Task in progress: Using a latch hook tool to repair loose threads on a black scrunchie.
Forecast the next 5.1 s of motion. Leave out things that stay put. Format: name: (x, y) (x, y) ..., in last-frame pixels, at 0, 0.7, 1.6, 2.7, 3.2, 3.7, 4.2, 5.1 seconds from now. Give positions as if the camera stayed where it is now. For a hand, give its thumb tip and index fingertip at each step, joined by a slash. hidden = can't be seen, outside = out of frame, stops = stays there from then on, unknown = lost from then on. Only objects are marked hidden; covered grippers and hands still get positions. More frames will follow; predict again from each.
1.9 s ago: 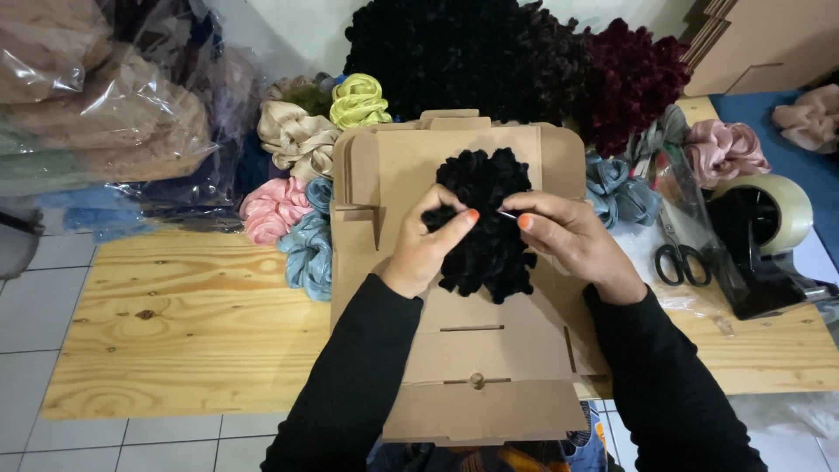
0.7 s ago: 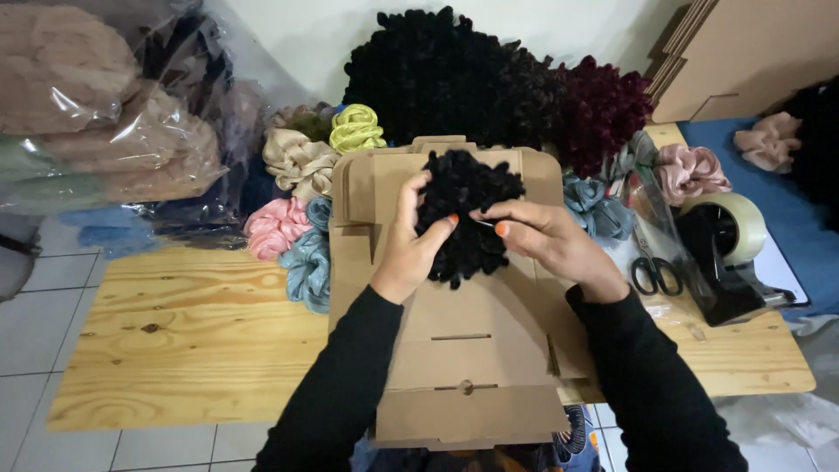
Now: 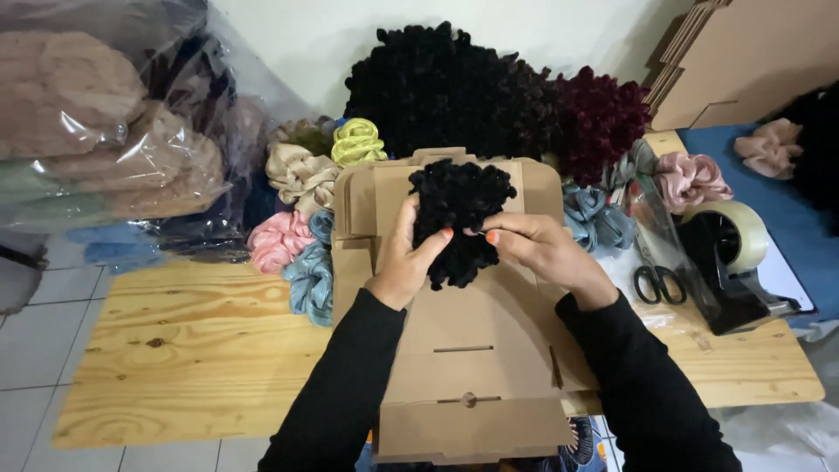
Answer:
black fluffy scrunchie: (460, 219) (459, 230) (462, 232) (461, 233) (463, 236) (461, 238) (462, 237) (466, 246)
small metal latch hook tool: (480, 233) (502, 229) (494, 226) (493, 226) (492, 224) (486, 231) (486, 236) (480, 241)
left hand: (449, 225)/(434, 193) (456, 231)/(445, 201) (448, 243)/(445, 216) (455, 243)/(446, 199) (463, 257)/(463, 235) (461, 242)/(443, 244) (459, 243)/(442, 235) (459, 246)/(439, 207)
right hand: (494, 233)/(469, 229) (517, 231)/(490, 215) (507, 230)/(484, 221) (507, 225)/(484, 224) (502, 226)/(483, 222) (497, 230)/(478, 230) (496, 234)/(474, 219) (485, 238)/(466, 232)

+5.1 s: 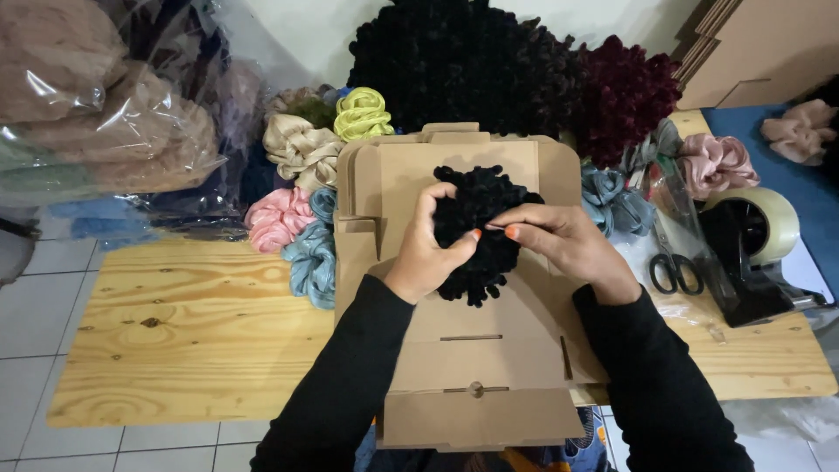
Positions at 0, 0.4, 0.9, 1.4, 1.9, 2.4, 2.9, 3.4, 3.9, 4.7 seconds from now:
black fluffy scrunchie: (480, 232) (476, 228) (472, 215) (479, 222) stops
small metal latch hook tool: (498, 228) (505, 220) (525, 214) (514, 225) (503, 232) (533, 223) (507, 239) (514, 225) (514, 223) (521, 206)
left hand: (473, 232)/(453, 190) (466, 227)/(448, 187) (458, 223)/(441, 183) (473, 224)/(463, 205) (460, 216)/(462, 219) (477, 243)/(472, 223) (470, 224)/(464, 233) (481, 242)/(464, 239) (465, 238)/(456, 226) (467, 236)/(456, 224)
right hand: (504, 225)/(483, 218) (512, 215)/(486, 208) (536, 219)/(510, 211) (526, 229)/(502, 212) (513, 230)/(492, 211) (546, 223)/(519, 218) (524, 239)/(497, 221) (527, 226)/(502, 224) (531, 224)/(503, 216) (535, 214)/(525, 209)

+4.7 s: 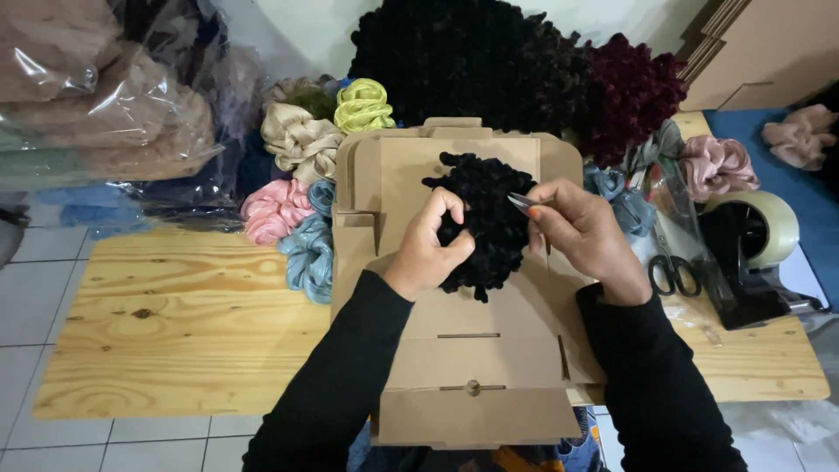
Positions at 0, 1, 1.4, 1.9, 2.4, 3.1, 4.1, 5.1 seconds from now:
small metal latch hook tool: (522, 203) (524, 212) (513, 231) (513, 234) (518, 220) (505, 222) (514, 212) (514, 214)
left hand: (465, 232)/(456, 220) (472, 239)/(487, 211) (470, 220)/(476, 217) (476, 227)/(462, 213) (473, 229)/(475, 224) (480, 227)/(458, 229) (457, 222)/(447, 205) (474, 219)/(458, 216)
right hand: (535, 211)/(526, 206) (539, 214)/(509, 209) (529, 229)/(500, 213) (523, 231)/(495, 215) (535, 225)/(506, 211) (518, 226)/(493, 220) (525, 216)/(504, 208) (526, 217)/(503, 212)

